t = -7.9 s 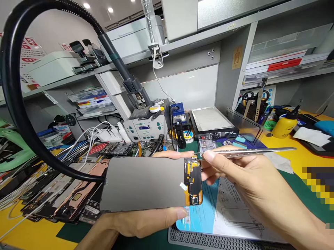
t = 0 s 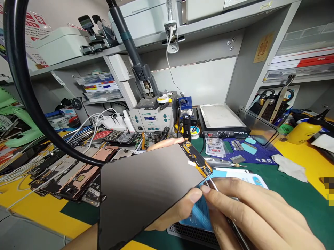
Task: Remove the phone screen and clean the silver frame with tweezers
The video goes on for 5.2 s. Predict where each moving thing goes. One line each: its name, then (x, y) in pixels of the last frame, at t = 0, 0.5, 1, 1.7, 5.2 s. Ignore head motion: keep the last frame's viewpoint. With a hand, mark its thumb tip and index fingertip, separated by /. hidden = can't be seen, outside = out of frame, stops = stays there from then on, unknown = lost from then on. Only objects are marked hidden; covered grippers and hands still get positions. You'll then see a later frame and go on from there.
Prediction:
gray phone screen panel with orange flex cable: hidden hidden hidden (158, 157) (171, 148)
metal tweezers with perforated handle: (231, 221) (233, 219) (237, 215) (240, 214) hidden
right hand: (217, 210)/(209, 202) (210, 201)/(208, 203) (215, 197)/(208, 196) (223, 196)/(215, 205) unknown

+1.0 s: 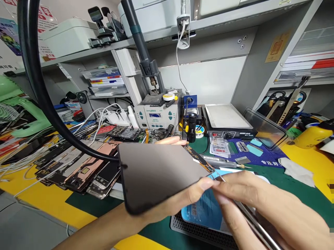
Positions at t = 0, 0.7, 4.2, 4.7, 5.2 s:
gray phone screen panel with orange flex cable: hidden (166, 154) (180, 145) (184, 154) (188, 160)
metal tweezers with perforated handle: (248, 215) (253, 214) hidden (237, 211) (238, 198)
right hand: (224, 195)/(218, 195) (233, 196)/(227, 204) unknown

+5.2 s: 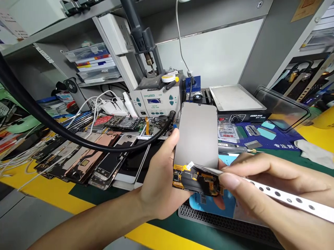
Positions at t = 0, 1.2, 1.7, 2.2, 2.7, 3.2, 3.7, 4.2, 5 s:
gray phone screen panel with orange flex cable: (197, 147) (197, 147) (197, 147) (196, 146) (196, 145) (195, 144) (185, 136) stops
metal tweezers with perforated handle: (266, 190) (262, 176) (262, 174) (261, 174) (259, 175) (263, 175) (232, 154) (228, 156) (227, 157)
left hand: (182, 127)/(224, 136) (184, 128)/(221, 129) (182, 126)/(209, 127) (181, 128)/(210, 127) (180, 128)/(213, 129) (181, 125)/(208, 124) (169, 122)/(209, 129) (166, 122)/(207, 128) (167, 119)/(207, 134)
right hand: (221, 176)/(224, 179) (216, 166)/(214, 172) (215, 162)/(213, 175) (212, 159)/(210, 171) (211, 160)/(209, 174) (224, 161)/(214, 165) (242, 144)/(237, 151) (233, 147)/(230, 160) (236, 150)/(226, 167)

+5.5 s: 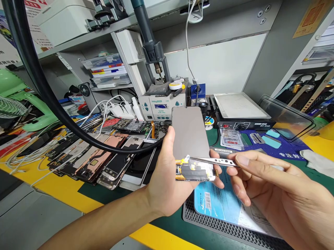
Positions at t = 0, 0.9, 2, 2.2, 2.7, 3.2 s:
gray phone screen panel with orange flex cable: (190, 142) (199, 114) (243, 107) (243, 108) (250, 105) (245, 86)
metal tweezers with perforated handle: (232, 163) outside outside outside outside outside
left hand: (176, 125)/(212, 150) (205, 123)/(209, 126) (238, 116)/(237, 107) (235, 118)/(235, 109) (252, 125)/(250, 115) (249, 86)/(236, 85)
right hand: (239, 156)/(231, 174) outside outside outside outside outside

